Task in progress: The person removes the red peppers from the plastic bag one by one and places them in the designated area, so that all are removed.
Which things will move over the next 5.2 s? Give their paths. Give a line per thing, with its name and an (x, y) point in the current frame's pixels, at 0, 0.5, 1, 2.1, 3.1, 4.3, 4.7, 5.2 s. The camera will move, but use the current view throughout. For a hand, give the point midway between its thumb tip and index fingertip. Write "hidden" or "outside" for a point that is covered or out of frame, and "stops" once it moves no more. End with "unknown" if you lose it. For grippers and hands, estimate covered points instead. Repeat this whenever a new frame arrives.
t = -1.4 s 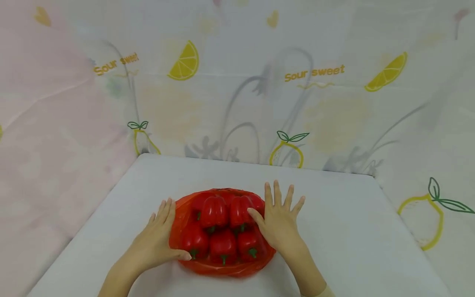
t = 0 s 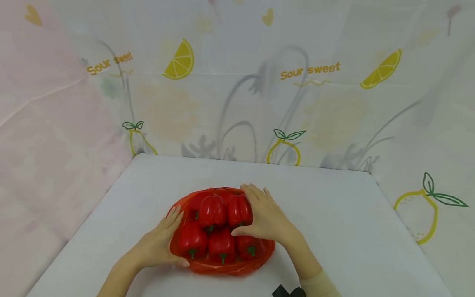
red bell pepper: (239, 210) (239, 209) (238, 209) (260, 204) (296, 196) (287, 188) stops
right hand: (232, 209) (227, 210) (227, 212) (252, 205) (289, 197) (279, 187) (279, 184) (265, 179)

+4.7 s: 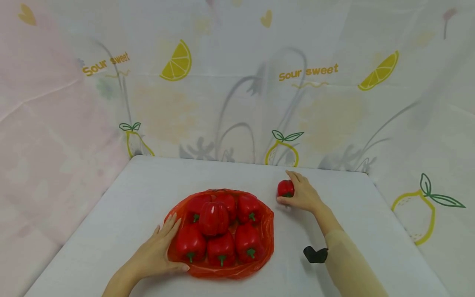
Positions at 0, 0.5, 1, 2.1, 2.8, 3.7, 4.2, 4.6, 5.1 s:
red bell pepper: (213, 218) (213, 218) (213, 218) (213, 218) (214, 219) (214, 218) (228, 215) (250, 213) (273, 209)
right hand: (278, 185) (263, 180) (250, 189) (219, 212) (206, 222) (206, 218) (221, 216) (242, 213) (265, 210)

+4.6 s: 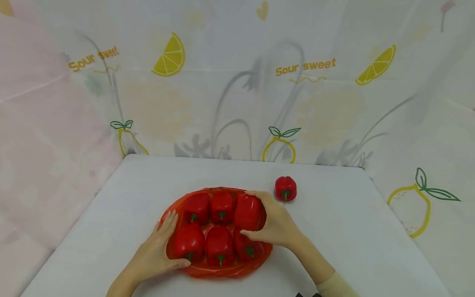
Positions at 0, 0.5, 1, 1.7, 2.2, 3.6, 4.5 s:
red bell pepper: (248, 212) (272, 208) (288, 203) (303, 199) (303, 201) (287, 213) (285, 211)
right hand: (240, 213) (263, 208) (280, 204) (297, 198) (297, 201) (280, 212) (282, 206)

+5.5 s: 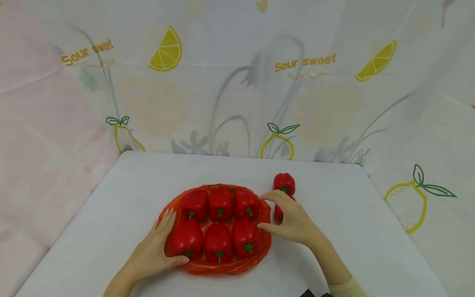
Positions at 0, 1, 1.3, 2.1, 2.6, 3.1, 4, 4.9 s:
red bell pepper: (246, 237) (243, 237) (242, 238) (257, 225) (275, 226) (282, 228) (292, 245) (290, 250)
right hand: (255, 213) (228, 240) (228, 243) (245, 225) (262, 226) (271, 229) (281, 245) (276, 249)

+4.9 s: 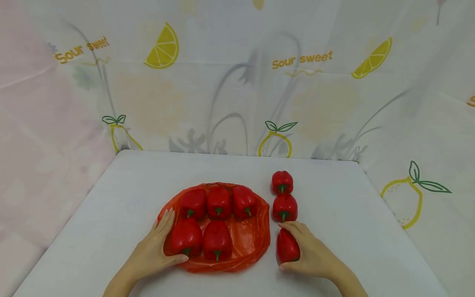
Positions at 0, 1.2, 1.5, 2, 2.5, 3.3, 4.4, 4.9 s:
red bell pepper: (217, 239) (217, 239) (217, 239) (217, 239) (215, 240) (217, 236) (259, 219) (277, 219)
right hand: (275, 247) (246, 238) (230, 235) (213, 234) (204, 237) (207, 236) (250, 219) (268, 219)

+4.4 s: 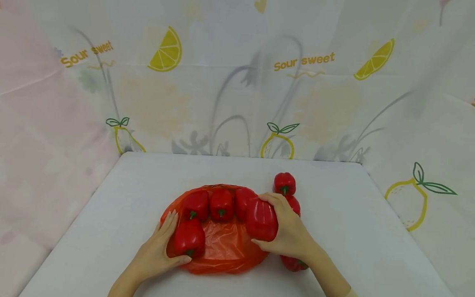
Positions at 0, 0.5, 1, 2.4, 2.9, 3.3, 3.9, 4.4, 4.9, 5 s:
red bell pepper: (261, 220) (280, 220) (302, 210) (314, 189) (309, 189) stops
right hand: (252, 221) (271, 220) (294, 209) (308, 187) (301, 187) (303, 185) (310, 180) (306, 181) (277, 199) (271, 205)

